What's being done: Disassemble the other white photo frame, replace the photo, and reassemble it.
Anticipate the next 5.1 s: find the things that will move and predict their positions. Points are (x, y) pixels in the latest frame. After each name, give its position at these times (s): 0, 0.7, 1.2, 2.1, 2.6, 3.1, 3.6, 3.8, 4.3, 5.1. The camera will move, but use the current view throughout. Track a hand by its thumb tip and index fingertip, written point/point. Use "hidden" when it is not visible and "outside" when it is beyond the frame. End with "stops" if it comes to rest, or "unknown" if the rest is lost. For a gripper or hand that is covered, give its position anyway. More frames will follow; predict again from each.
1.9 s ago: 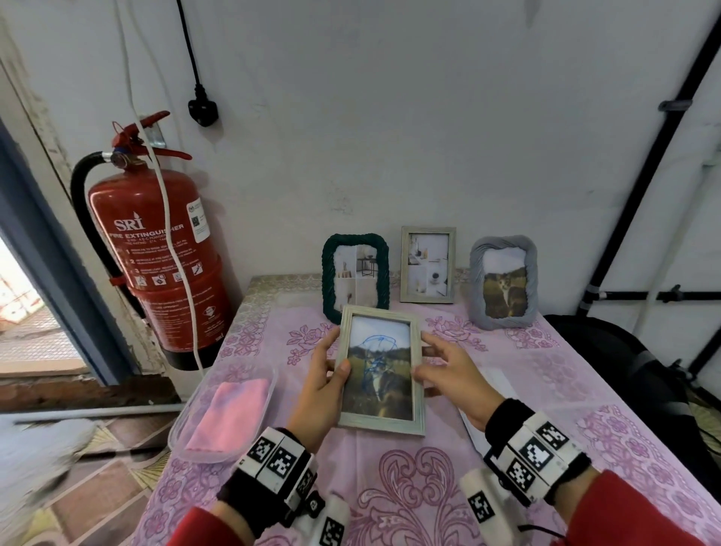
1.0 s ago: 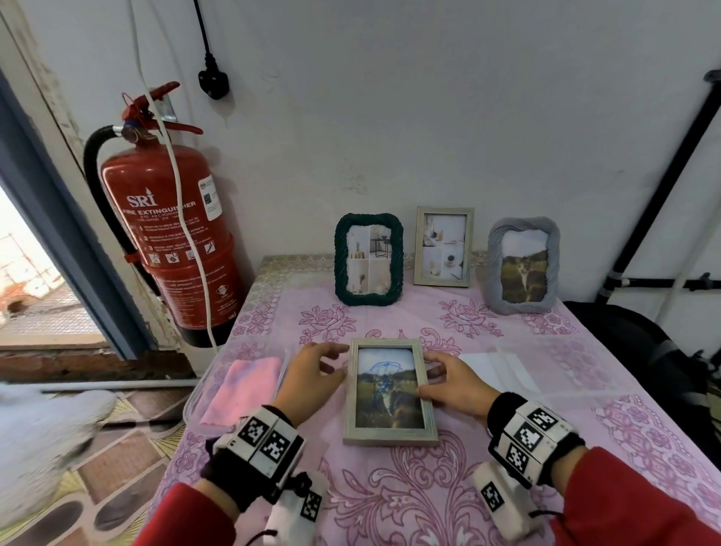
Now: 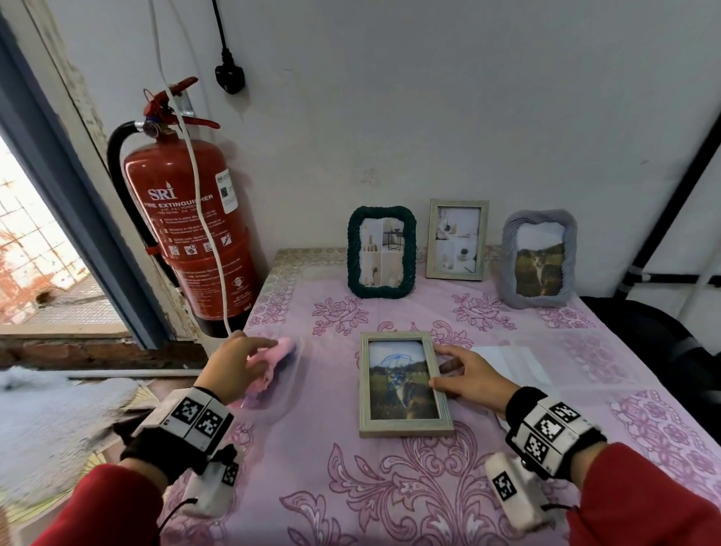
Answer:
pink cleaning cloth: (266, 365) (387, 343) (406, 381) (382, 371) (405, 376) (383, 381) (398, 356) (387, 357) (403, 364) (403, 366)
left hand: (266, 359)/(278, 340) (390, 345)/(393, 318) (392, 380)/(404, 357) (387, 425)/(378, 341) (386, 425)/(372, 339) stops
right hand: (429, 381)/(429, 347) (431, 382)/(431, 349) (434, 384)/(433, 352) (386, 378)/(384, 376) (405, 380)/(402, 378) (389, 393)/(379, 389) (414, 371)/(414, 365) (397, 367)/(384, 354) (412, 370)/(411, 366) (414, 377)/(414, 372)

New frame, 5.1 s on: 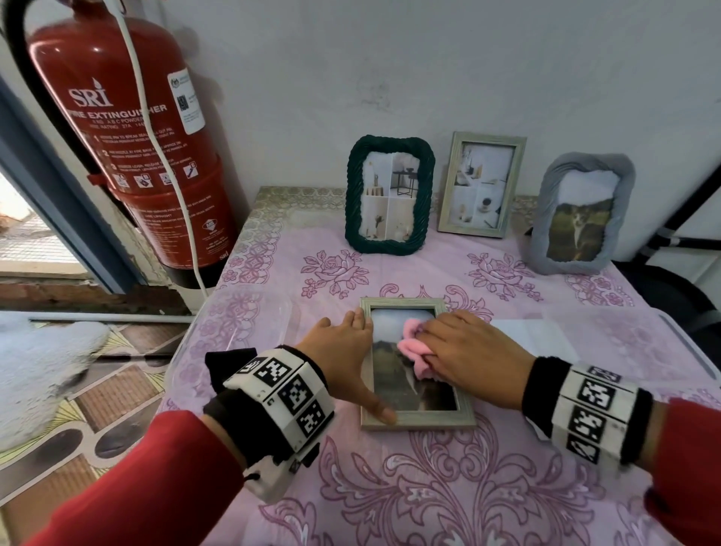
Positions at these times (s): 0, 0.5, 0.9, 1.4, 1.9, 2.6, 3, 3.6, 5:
pink cleaning cloth: (415, 347) (398, 382) (412, 338) (416, 385) (388, 333) (413, 336) (406, 339) (420, 330) (413, 327)
left hand: (393, 417)/(373, 312) (393, 416)/(375, 311) (392, 417)/(372, 308) (394, 417)/(375, 310) (394, 417)/(385, 309) (390, 417)/(374, 310) (391, 418)/(374, 310) (394, 415)/(374, 309) (406, 324)/(380, 278)
right hand: (425, 358)/(424, 349) (411, 386)/(391, 379) (423, 351)/(419, 345) (435, 402)/(431, 404) (392, 332)/(378, 330) (421, 341)/(411, 335) (410, 353)/(395, 334) (427, 339)/(435, 306) (440, 314)/(451, 276)

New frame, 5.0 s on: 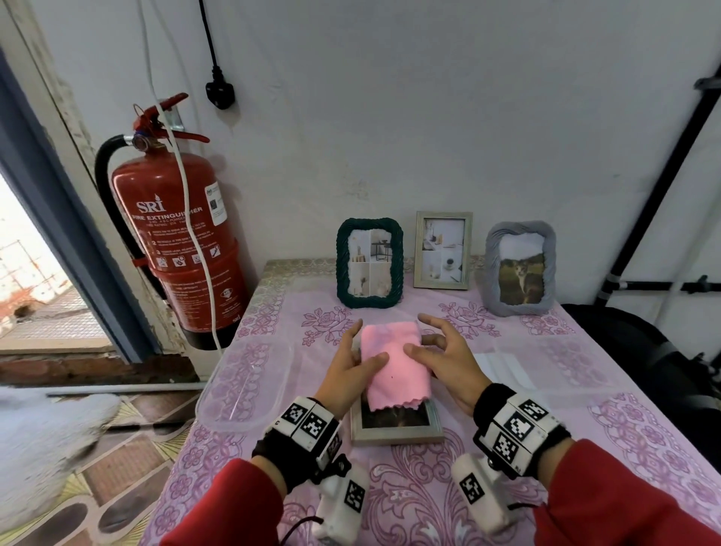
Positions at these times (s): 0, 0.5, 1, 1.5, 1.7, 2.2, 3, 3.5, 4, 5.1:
whitish wooden photo frame with cat picture: (394, 392) (393, 390) (393, 390) (393, 390) (393, 390) (380, 372) (322, 297) (281, 238) (287, 239) (297, 252)
pink cleaning cloth: (394, 364) (313, 336) (252, 379) (251, 390) stops
left hand: (383, 356)/(362, 322) (307, 322)/(298, 303) (251, 376)/(264, 348) (266, 380)/(267, 347) (270, 392)/(271, 358) (303, 343)/(298, 321) (271, 241)/(278, 236) (242, 196)/(248, 190) (257, 208)/(261, 205) (272, 228)/(267, 219)
right hand: (408, 346)/(416, 317) (421, 375)/(426, 354) (414, 388)/(419, 354) (413, 387)/(418, 355) (413, 387)/(418, 355) (400, 366)/(408, 330) (354, 295)/(355, 242) (307, 219)/(313, 178) (309, 216)/(306, 200) (318, 224)/(311, 206)

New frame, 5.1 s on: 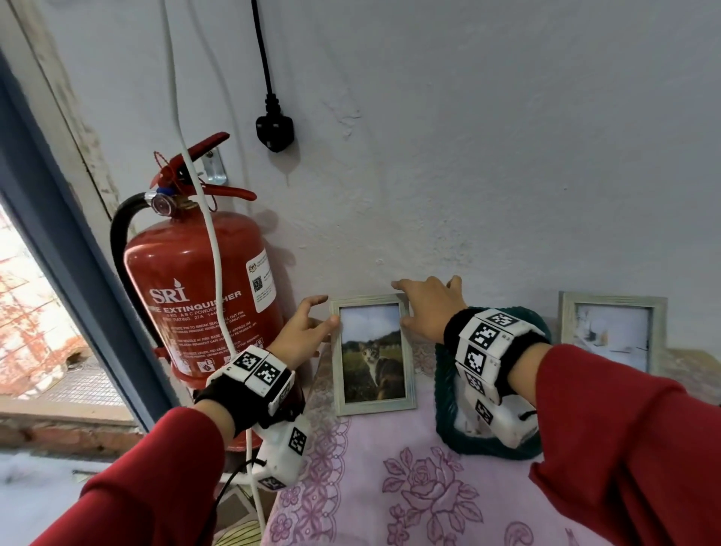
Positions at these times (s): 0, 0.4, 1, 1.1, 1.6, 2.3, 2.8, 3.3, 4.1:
left hand: (336, 314)/(329, 298) (331, 308)/(320, 283) (461, 392)/(475, 360) (546, 454)/(563, 418) outside outside outside outside outside
right hand: (404, 311)/(393, 280) (397, 303)/(391, 276) (529, 386)/(513, 364) (637, 449)/(614, 430) outside outside outside outside outside

